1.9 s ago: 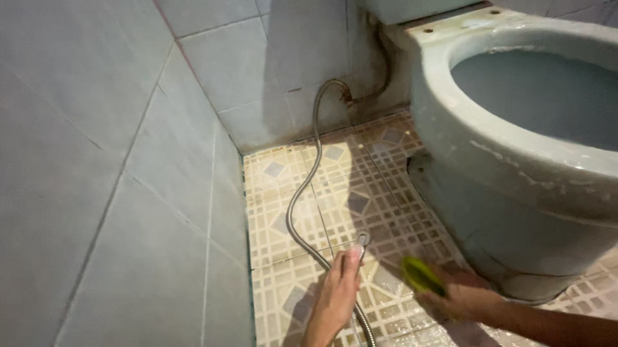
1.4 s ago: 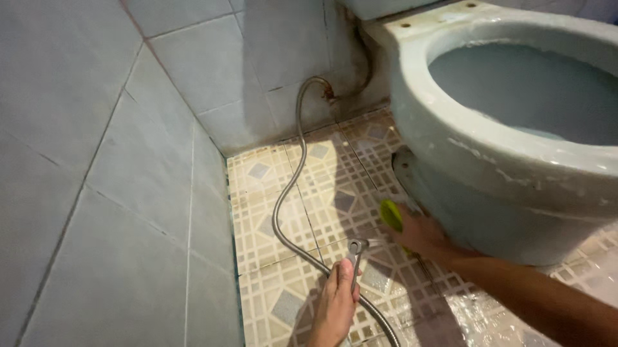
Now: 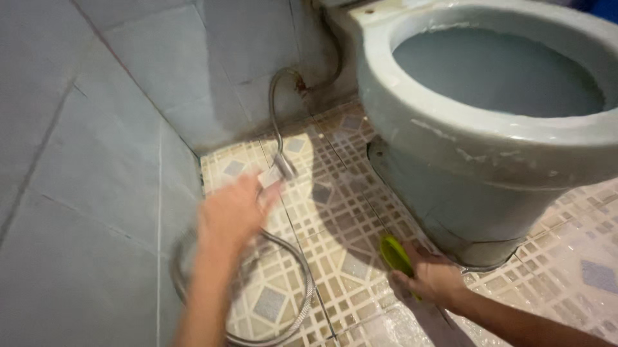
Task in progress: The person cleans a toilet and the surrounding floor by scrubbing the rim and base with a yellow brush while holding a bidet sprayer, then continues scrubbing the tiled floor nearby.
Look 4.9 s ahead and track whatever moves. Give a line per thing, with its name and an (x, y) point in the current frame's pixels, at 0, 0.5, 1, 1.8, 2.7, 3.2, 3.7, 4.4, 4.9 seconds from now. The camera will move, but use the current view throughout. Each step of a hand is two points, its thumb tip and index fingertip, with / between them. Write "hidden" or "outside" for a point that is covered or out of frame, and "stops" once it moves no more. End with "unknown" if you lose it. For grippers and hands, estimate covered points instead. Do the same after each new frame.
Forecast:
yellow scrub brush: (399, 259) (400, 266) (406, 284) (405, 285) (381, 235) (421, 283) (379, 225) (388, 200) (390, 197)
metal bidet sprayer with hose: (273, 174) (351, 297) outside (365, 287) (327, 265) (332, 255) (344, 244) (340, 237) (346, 242)
left hand: (283, 192)/(254, 194) (351, 318)/(334, 293) outside (367, 295)/(358, 299) (314, 263)/(332, 280) (318, 251)/(338, 268) (328, 241)/(350, 254) (326, 238)/(346, 249) (330, 240)/(351, 251)
right hand: (395, 274)/(406, 239) (397, 285)/(417, 269) (404, 309)/(419, 274) (400, 310)/(418, 271) (377, 253)/(393, 233) (419, 306)/(433, 274) (375, 240)/(385, 210) (395, 222)/(398, 200) (398, 219)/(399, 199)

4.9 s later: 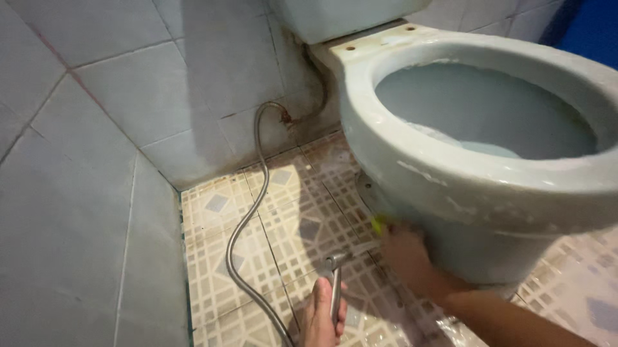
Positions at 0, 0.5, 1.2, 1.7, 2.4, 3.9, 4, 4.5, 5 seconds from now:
yellow scrub brush: (380, 227) (401, 241) (423, 240) (373, 200) (406, 269) (471, 327) (470, 326) (601, 244) (561, 252)
metal bidet sprayer with hose: (336, 280) (352, 275) (355, 289) (328, 302) (368, 309) (436, 343) (436, 341) (432, 308) (517, 322)
left hand: (318, 279)/(342, 290) (335, 278)/(362, 280) (334, 292)/(364, 296) (311, 309)/(339, 308) (348, 311)/(377, 315) (418, 342)/outside (423, 343)/outside (420, 315)/(425, 321) outside/(503, 336)
right hand: (389, 249)/(389, 228) (415, 252)/(415, 235) (422, 254)/(421, 236) (394, 211)/(387, 191) (422, 282)/(409, 265) (477, 340)/(468, 314) (485, 343)/(464, 320) (604, 251)/(599, 236) (578, 247)/(572, 268)

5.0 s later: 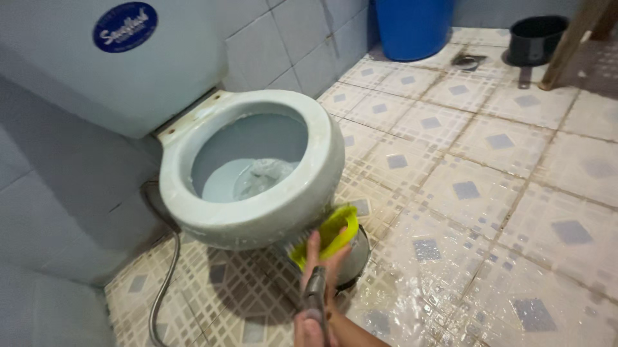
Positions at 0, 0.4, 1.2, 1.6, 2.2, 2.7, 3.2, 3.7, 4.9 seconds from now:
yellow scrub brush: (326, 237) (341, 254) (346, 223) (367, 234) (353, 207) (376, 224) (336, 307) (288, 322) (255, 306)
metal bidet sprayer with hose: (315, 297) (306, 289) (312, 278) (315, 285) (334, 264) (325, 259) outside outside outside
left hand: (297, 322)/(317, 309) (289, 308)/(312, 300) (298, 288)/(320, 286) (307, 283)/(321, 279) (325, 267)/(338, 268) (331, 259)/(329, 270) outside outside outside
right hand: (319, 235)/(350, 240) (330, 251)/(357, 249) (335, 221)/(353, 208) (360, 223)/(360, 230) (349, 203)/(347, 207) (365, 229)/(374, 223) (325, 322)/(328, 303) (282, 341)/(301, 318) (251, 310)/(262, 287)

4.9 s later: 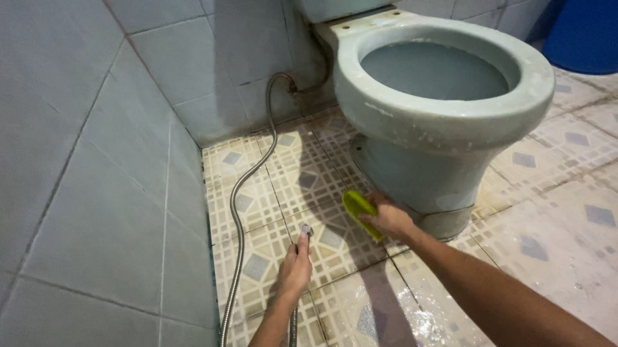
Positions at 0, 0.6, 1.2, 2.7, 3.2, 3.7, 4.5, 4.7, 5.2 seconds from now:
yellow scrub brush: (363, 214) (365, 224) (319, 255) (297, 268) (278, 224) (288, 255) (285, 278) stops
metal bidet sprayer with hose: (304, 238) (311, 237) (272, 244) (249, 238) (253, 236) (240, 232) (279, 243) (311, 246) (333, 265)
left hand: (301, 232)/(303, 245) (307, 235)/(316, 248) (262, 239)/(280, 254) (240, 233)/(256, 249) (244, 235)/(258, 252) (235, 235)/(239, 248) (276, 245)/(289, 252) (312, 251)/(310, 253) (267, 334)/(249, 336)
right hand: (362, 214)/(372, 202) (362, 223)/(373, 203) (320, 271)/(326, 241) (305, 285)/(299, 251) (280, 239)/(291, 212) (293, 272)/(294, 242) (296, 237)/(291, 236) (320, 232)/(321, 250) (333, 246)/(325, 271)

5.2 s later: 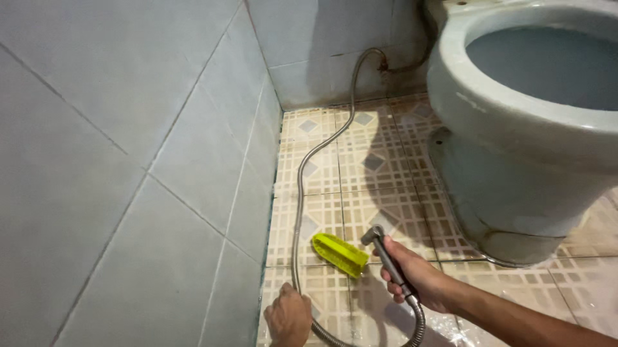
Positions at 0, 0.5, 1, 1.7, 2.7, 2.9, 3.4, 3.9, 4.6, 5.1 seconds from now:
yellow scrub brush: (339, 254) (339, 254) (339, 254) (339, 254) (287, 241) (274, 217) (278, 193) (281, 196) (284, 180) (339, 187)
metal bidet sprayer with hose: (384, 254) (425, 242) (402, 237) (385, 214) (370, 217) (349, 213) (339, 200) (353, 202) (365, 183) (372, 161)
left hand: (307, 294)/(292, 290) (418, 255)/(421, 256) (349, 207)/(357, 205) (356, 212)/(345, 210) (296, 254)/(288, 239) (282, 233)/(274, 218) (289, 209)/(282, 192) (297, 212)/(285, 194) (296, 188)/(288, 180) (349, 211)/(342, 198)
right hand: (390, 237)/(375, 258) (430, 232)/(436, 267) (408, 224)/(399, 250) (384, 200)/(383, 223) (373, 201)/(365, 227) (352, 199)/(343, 222) (342, 186)/(333, 207) (356, 187)/(349, 211) (365, 170)/(361, 194) (377, 155)/(366, 170)

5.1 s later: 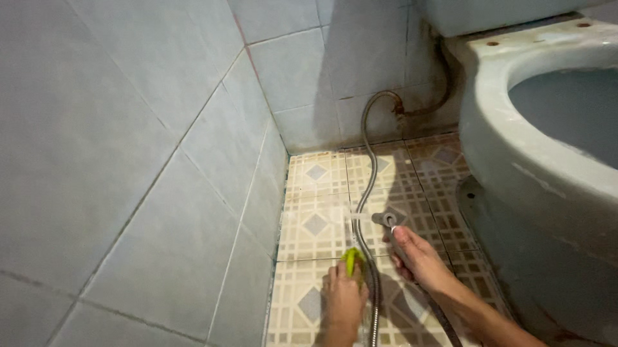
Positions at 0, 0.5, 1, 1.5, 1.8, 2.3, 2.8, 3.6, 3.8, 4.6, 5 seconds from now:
yellow scrub brush: (353, 263) (337, 277) (335, 285) (342, 255) (339, 214) (337, 204) (334, 189) (302, 195) (322, 211) (340, 184) (302, 192)
metal bidet sprayer with hose: (393, 233) (421, 256) (399, 239) (368, 207) (372, 190) (366, 187) (353, 190) (356, 191) (345, 192) (357, 183) (358, 185)
left hand: (364, 286)/(355, 267) (353, 298)/(340, 275) (353, 304)/(337, 277) (354, 282)/(345, 253) (345, 237)/(339, 227) (341, 216)/(333, 200) (342, 206)/(338, 189) (312, 206)/(302, 191) (327, 227)/(321, 211) (343, 194)/(342, 194) (306, 202)/(304, 189)
right hand: (399, 228)/(385, 244) (424, 243)/(409, 266) (401, 226)/(387, 247) (378, 197)/(369, 221) (379, 184)/(371, 203) (367, 177)/(364, 197) (357, 183)/(351, 202) (357, 179)/(353, 203) (348, 181)/(342, 203) (361, 172)/(353, 193) (362, 173)/(354, 194)

